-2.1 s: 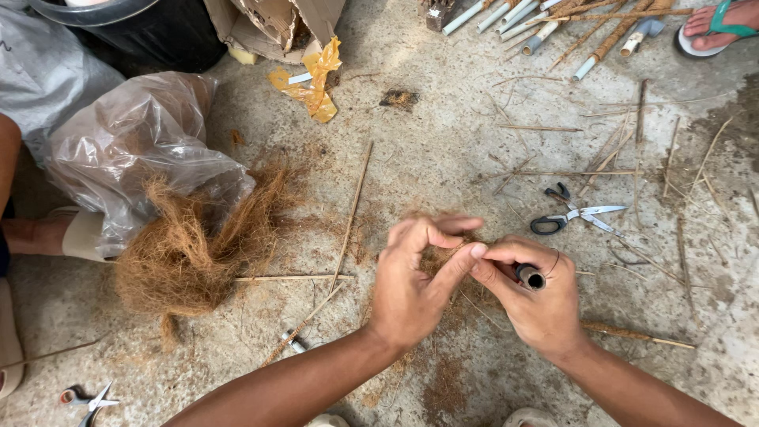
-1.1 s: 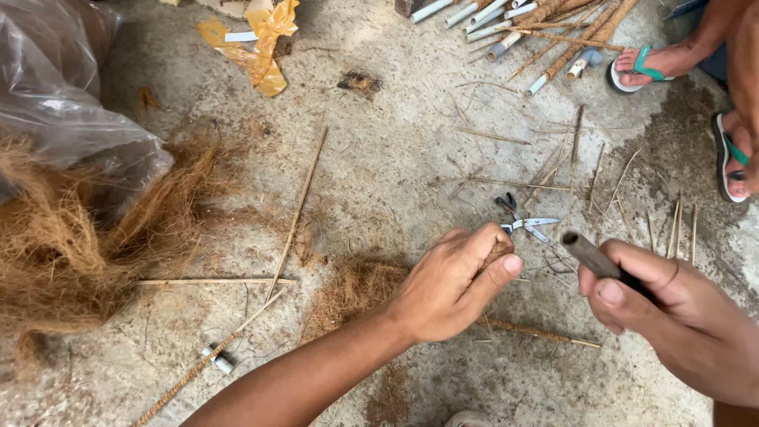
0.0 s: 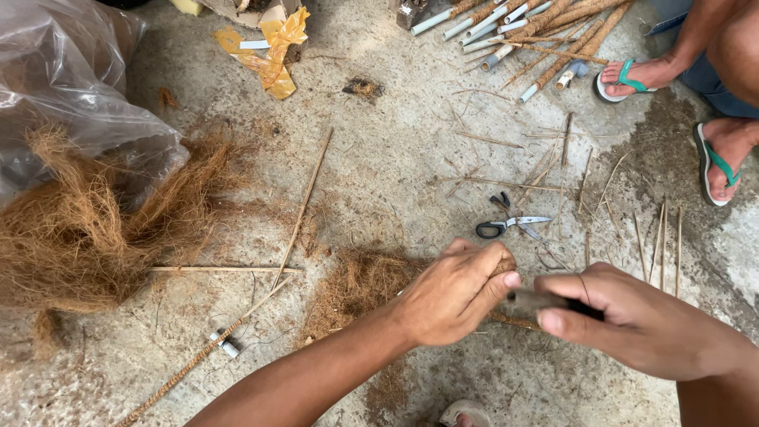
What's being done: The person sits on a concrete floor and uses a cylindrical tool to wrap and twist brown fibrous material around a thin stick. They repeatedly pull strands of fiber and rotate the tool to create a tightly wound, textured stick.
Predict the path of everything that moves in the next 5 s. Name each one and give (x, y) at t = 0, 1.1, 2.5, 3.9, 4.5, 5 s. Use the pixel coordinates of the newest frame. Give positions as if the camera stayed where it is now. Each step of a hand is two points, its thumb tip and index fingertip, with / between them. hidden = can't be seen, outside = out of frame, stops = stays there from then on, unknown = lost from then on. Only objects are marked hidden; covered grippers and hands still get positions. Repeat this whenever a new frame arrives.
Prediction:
tube spool with black thread: (557, 306) (556, 274) (512, 198) (511, 223) (462, 335) (479, 229)
thin stick wrapped in brown fiber: (480, 275) (487, 301) (451, 286) (443, 293) (440, 270) (436, 291)
left hand: (516, 281)/(505, 282) (524, 319)/(540, 306) (494, 297)/(480, 306) (468, 304)/(472, 310) (481, 262)/(485, 264) (478, 303)/(468, 299)
right hand: (541, 320)/(554, 330) (537, 311)/(555, 315) (496, 211)/(513, 222) (494, 236)/(506, 248) (487, 330)/(492, 329) (462, 245)/(474, 256)

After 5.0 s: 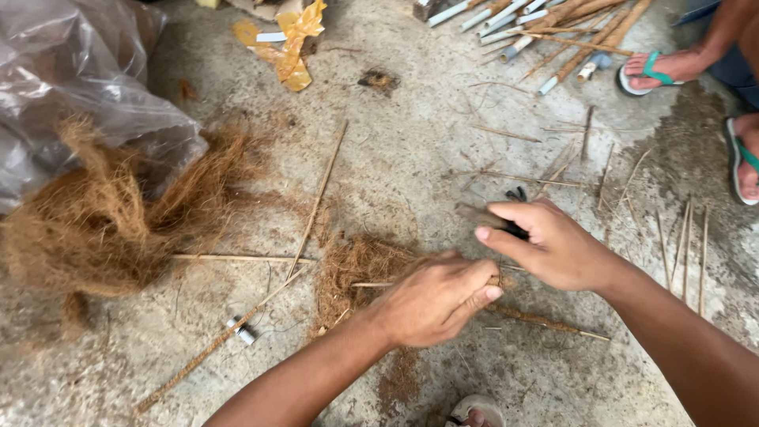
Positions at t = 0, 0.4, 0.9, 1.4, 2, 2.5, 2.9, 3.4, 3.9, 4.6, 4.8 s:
tube spool with black thread: (496, 222) (555, 227) (452, 320) (444, 302) (471, 200) (452, 287) (480, 215) (519, 264) (439, 310) (526, 227) (526, 267)
thin stick wrapped in brown fiber: (451, 283) (437, 249) (431, 238) (440, 297) (433, 250) (437, 253) (456, 275) (433, 243) (441, 276) (438, 252) (435, 246)
left hand: (493, 296)/(483, 292) (471, 246)/(469, 248) (460, 230)/(456, 233) (486, 326)/(489, 324) (452, 248)/(447, 254) (474, 246)/(476, 252) (485, 284)/(476, 279) (470, 239)/(455, 245) (504, 286)/(494, 280) (479, 251)/(465, 246) (470, 240)/(464, 229)
right hand: (478, 237)/(489, 249) (538, 238)/(517, 239) (470, 321)/(474, 320) (441, 327)/(460, 328) (453, 212)/(464, 233) (490, 282)/(485, 260) (454, 235)/(489, 248) (483, 255)/(502, 276) (492, 292)/(479, 279) (490, 235)/(508, 261) (484, 260)/(509, 284)

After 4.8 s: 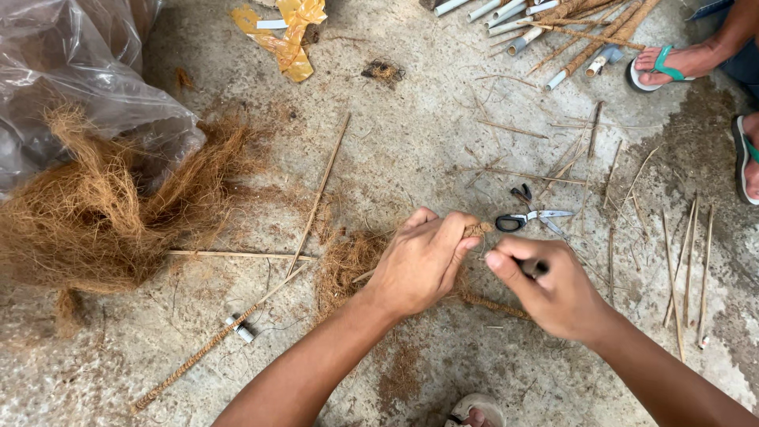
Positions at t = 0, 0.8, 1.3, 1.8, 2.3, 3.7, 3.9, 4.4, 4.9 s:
tube spool with black thread: (533, 268) (482, 224) (539, 244) (444, 304) (498, 218) (466, 313) (498, 234) (544, 240) (476, 317)
thin stick wrapped in brown fiber: (441, 247) (458, 279) (438, 244) (445, 245) (457, 274) (453, 288) (464, 288) (455, 249) (460, 265)
left hand: (477, 241)/(471, 229) (496, 291)/(478, 282) (466, 237)/(458, 229) (466, 245)/(471, 230) (488, 279)/(480, 271) (495, 293)/(497, 292) (501, 295)/(489, 290) (479, 246)/(478, 244) (482, 272)/(497, 256)
right hand: (489, 260)/(515, 286) (463, 251)/(496, 262) (487, 239)/(496, 270) (494, 280)/(482, 259) (473, 243)/(512, 255) (531, 292)/(504, 289) (479, 259)/(488, 262) (499, 239)/(511, 270) (534, 291)/(512, 268)

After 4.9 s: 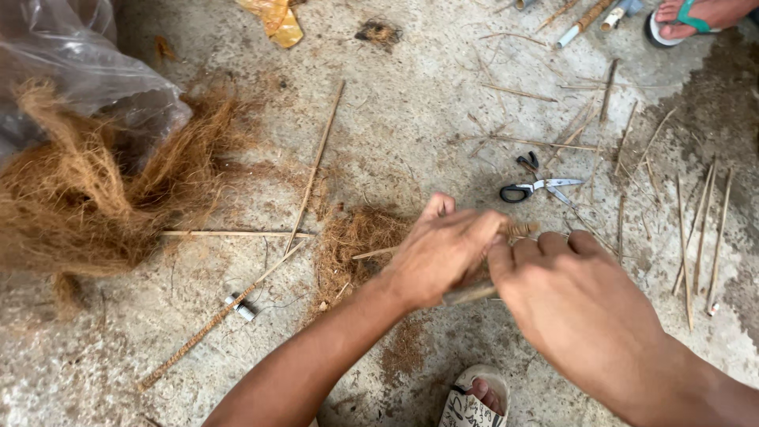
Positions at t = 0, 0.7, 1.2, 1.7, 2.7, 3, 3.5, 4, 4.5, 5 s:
tube spool with black thread: (479, 292) (518, 186) (555, 181) (559, 172) (534, 160) (536, 156) (531, 154) (528, 160) (465, 291) (522, 196)
thin stick wrapped in brown fiber: (463, 238) (461, 237) (449, 220) (453, 216) (454, 203) (452, 201) (447, 200) (441, 195) (449, 256) (461, 258)
left hand: (485, 245)/(501, 228) (481, 242)/(494, 223) (462, 230)/(473, 221) (485, 248)/(473, 211) (461, 188)/(482, 205) (472, 203)/(472, 212) (472, 202)/(467, 198) (457, 187)/(453, 196) (499, 247)/(502, 252) (489, 267)/(483, 268)
right hand: (540, 264)/(517, 241) (491, 209)/(477, 212) (521, 202)/(493, 207) (525, 190)/(500, 193) (497, 178)/(475, 184) (499, 175)/(478, 183) (497, 174)/(476, 181) (499, 179)/(495, 195) (516, 271)/(517, 262) (489, 214)/(511, 238)

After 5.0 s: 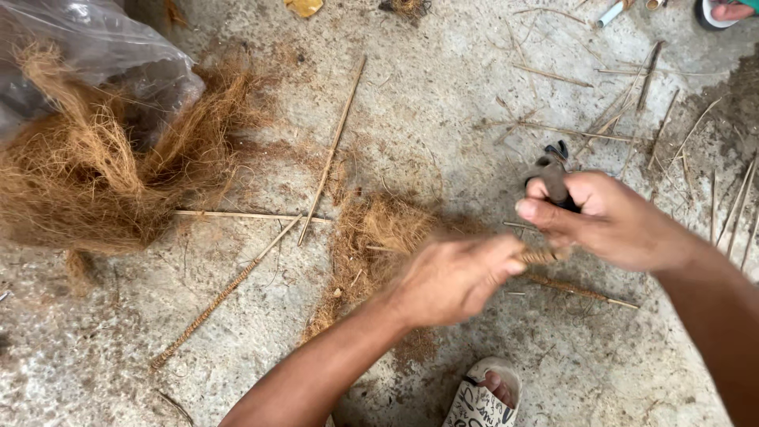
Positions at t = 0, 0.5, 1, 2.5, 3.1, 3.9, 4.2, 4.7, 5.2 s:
tube spool with black thread: (556, 190) (492, 280) (483, 242) (470, 286) (567, 171) (499, 307) (499, 255) (565, 200) (504, 288)
thin stick wrapped in brown fiber: (486, 254) (481, 225) (485, 270) (483, 225) (486, 240) (492, 223) (481, 267) (486, 247) (497, 226)
left hand: (517, 265)/(509, 265) (510, 223)/(507, 220) (526, 285)/(526, 266) (512, 224)/(514, 223) (520, 249)/(512, 243) (520, 225)/(517, 217) (525, 271)/(528, 265) (516, 257)/(515, 252) (520, 228)/(523, 223)
right hand: (519, 208)/(540, 234) (514, 279)/(517, 269) (502, 260)/(527, 263) (503, 255)/(499, 240) (532, 189)/(546, 220) (537, 286)/(521, 269) (542, 238)/(537, 248) (523, 225)/(539, 246) (539, 273)/(527, 260)

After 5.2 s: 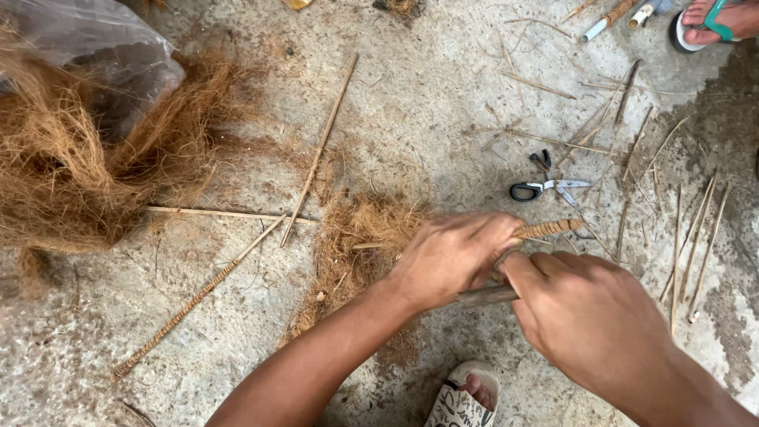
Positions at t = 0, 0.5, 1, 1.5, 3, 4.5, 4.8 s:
tube spool with black thread: (492, 295) (520, 236) (556, 229) (563, 225) (503, 287) (499, 293) (446, 307)
thin stick wrapped in brown fiber: (486, 234) (485, 272) (465, 226) (469, 226) (453, 221) (452, 218) (468, 235)
left hand: (508, 237)/(512, 231) (517, 288)/(503, 280) (484, 225)/(501, 211) (462, 226)/(473, 207) (485, 223)/(491, 212) (475, 220)/(480, 203) (490, 232)/(493, 231)
right hand: (526, 281)/(515, 268) (510, 263)/(537, 266) (518, 243)/(489, 212) (516, 224)/(492, 209) (479, 261)/(489, 269) (490, 268)/(496, 273) (504, 272)/(481, 263)

